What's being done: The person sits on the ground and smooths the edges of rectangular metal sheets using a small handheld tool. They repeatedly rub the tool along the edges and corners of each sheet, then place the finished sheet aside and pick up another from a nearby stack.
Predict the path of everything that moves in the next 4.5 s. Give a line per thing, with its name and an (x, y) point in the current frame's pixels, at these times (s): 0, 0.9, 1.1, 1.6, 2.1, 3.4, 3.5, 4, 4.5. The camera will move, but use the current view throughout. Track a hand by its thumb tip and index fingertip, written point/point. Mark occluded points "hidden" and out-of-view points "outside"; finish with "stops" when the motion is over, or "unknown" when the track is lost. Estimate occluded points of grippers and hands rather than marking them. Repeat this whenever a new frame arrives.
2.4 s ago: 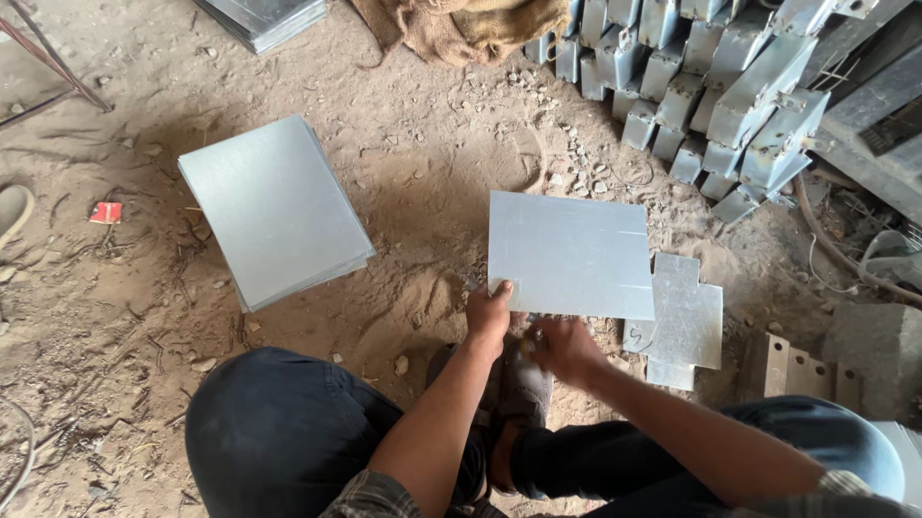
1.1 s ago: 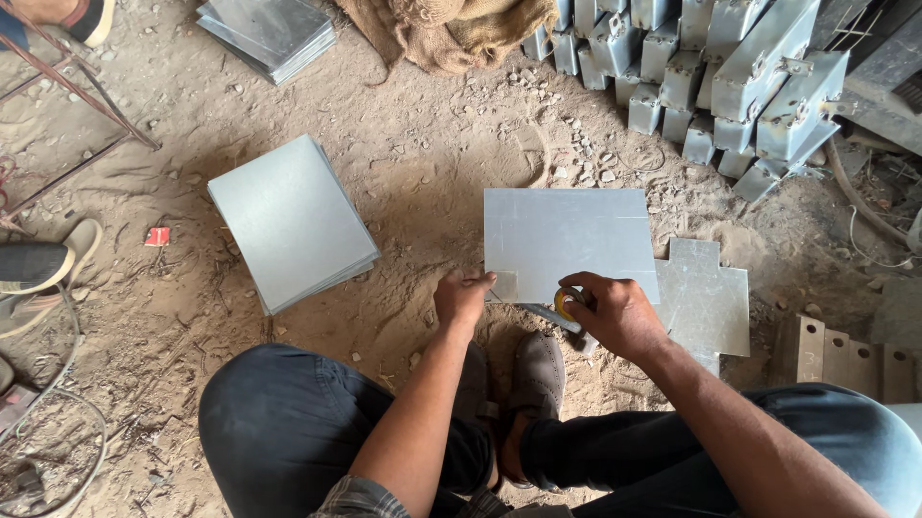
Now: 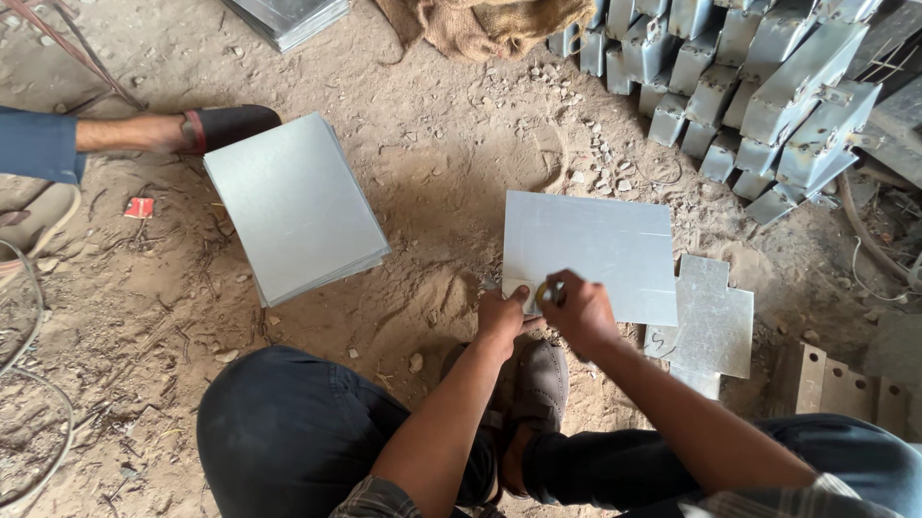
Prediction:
small yellow-labelled abrasive disc: (550, 295) (502, 272) (532, 274) (569, 277) (645, 303) (581, 301) (578, 304) (582, 297) (575, 302)
small square metal template: (519, 295) (511, 291) (514, 292) (507, 289) (521, 295) (555, 294) (555, 293) (570, 292) (570, 296)
left hand: (525, 287)/(530, 289) (524, 286)/(530, 290) (523, 287)/(529, 289) (515, 281)/(518, 287) (543, 299)/(512, 285) (569, 302)/(569, 293) (571, 302)/(570, 289) (573, 288)/(577, 289) (578, 296)/(580, 295)
right hand: (548, 297)/(551, 284) (501, 270)/(493, 262) (533, 276)/(528, 270) (565, 281)/(557, 272) (643, 310)/(646, 288) (587, 304)/(585, 289) (590, 306)/(586, 286) (603, 305)/(596, 286) (599, 309)/(597, 287)

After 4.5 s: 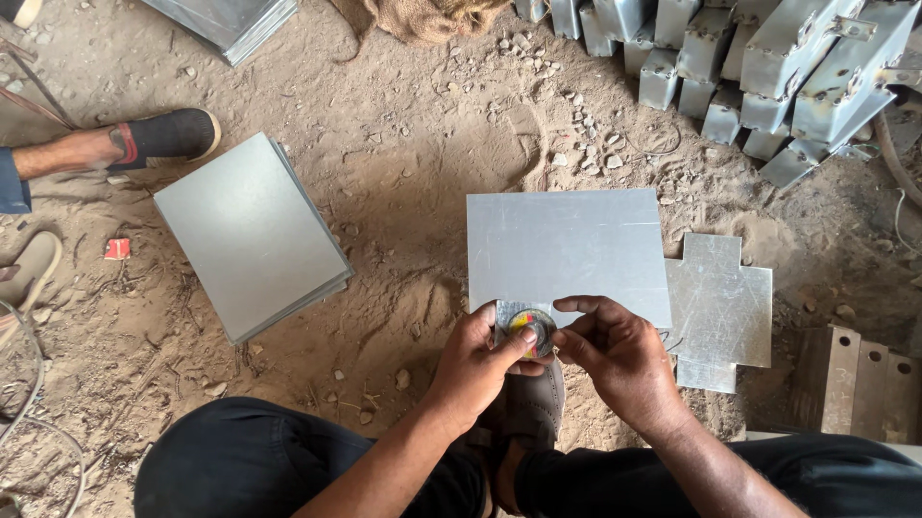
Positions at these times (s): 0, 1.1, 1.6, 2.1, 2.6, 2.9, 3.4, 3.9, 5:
small yellow-labelled abrasive disc: (532, 332) (552, 331) stops
small square metal template: (523, 327) (552, 331) stops
right hand: (559, 338)/(559, 309) (574, 339)/(570, 316) (576, 339)/(573, 320) (579, 339)/(575, 319) (580, 341)/(575, 318) (581, 342)/(576, 317) (581, 341)/(573, 320) (582, 337)/(574, 323) (585, 336)/(580, 319)

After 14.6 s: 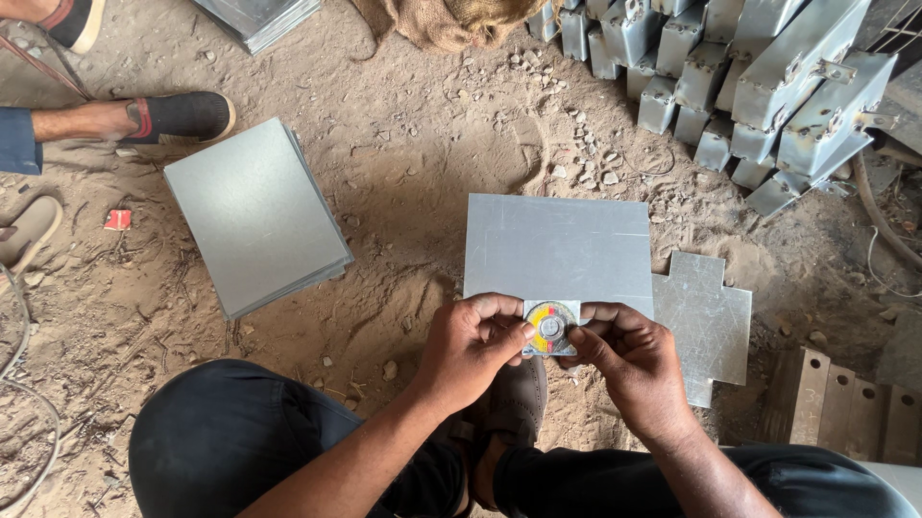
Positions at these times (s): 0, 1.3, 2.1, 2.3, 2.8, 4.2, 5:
rectangular metal sheet with scribed lines: (559, 265) (559, 265) (559, 265) (559, 265) (559, 265) (577, 256) outside
small yellow-labelled abrasive disc: (550, 327) (530, 312) (517, 309) (504, 306) (506, 314) (464, 298) (429, 283)
small square metal template: (550, 328) (531, 311) (520, 308) (508, 305) (514, 314) (474, 301) (442, 295)
left hand: (530, 328)/(529, 318) (516, 314)/(516, 312) (503, 310)/(505, 306) (492, 309)/(495, 305) (495, 311)/(499, 303) (468, 290)/(470, 289) (435, 281)/(434, 279)
right hand: (580, 335)/(574, 318) (604, 442)/(647, 350) unknown

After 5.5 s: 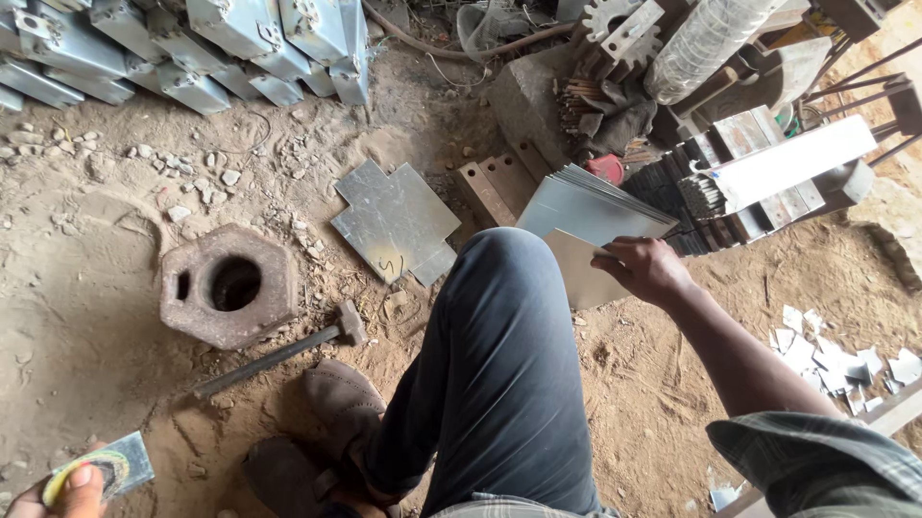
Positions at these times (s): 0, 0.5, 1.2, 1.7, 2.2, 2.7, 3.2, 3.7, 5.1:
rectangular metal sheet with scribed lines: (583, 272) (570, 250) hidden hidden hidden hidden hidden hidden hidden
plain rectangular metal sheet: outside outside outside outside outside outside outside outside (153, 322)
small yellow-labelled abrasive disc: (86, 478) (116, 463) (213, 435) (122, 466) outside hidden hidden hidden hidden
small square metal template: (115, 466) (141, 454) (234, 422) (168, 453) outside hidden hidden hidden hidden
left hand: (106, 464)/(105, 458) (123, 461)/(118, 450) (227, 433)/(227, 423) (136, 463)/(135, 450) outside outside outside outside (127, 425)/(128, 422)
right hand: (595, 263)/(601, 260) (586, 237)/(600, 219) (241, 469)/(192, 401) (255, 421)/(236, 397) (271, 437)/(247, 406) (251, 493)/(214, 483) outside outside (271, 318)/(283, 310)

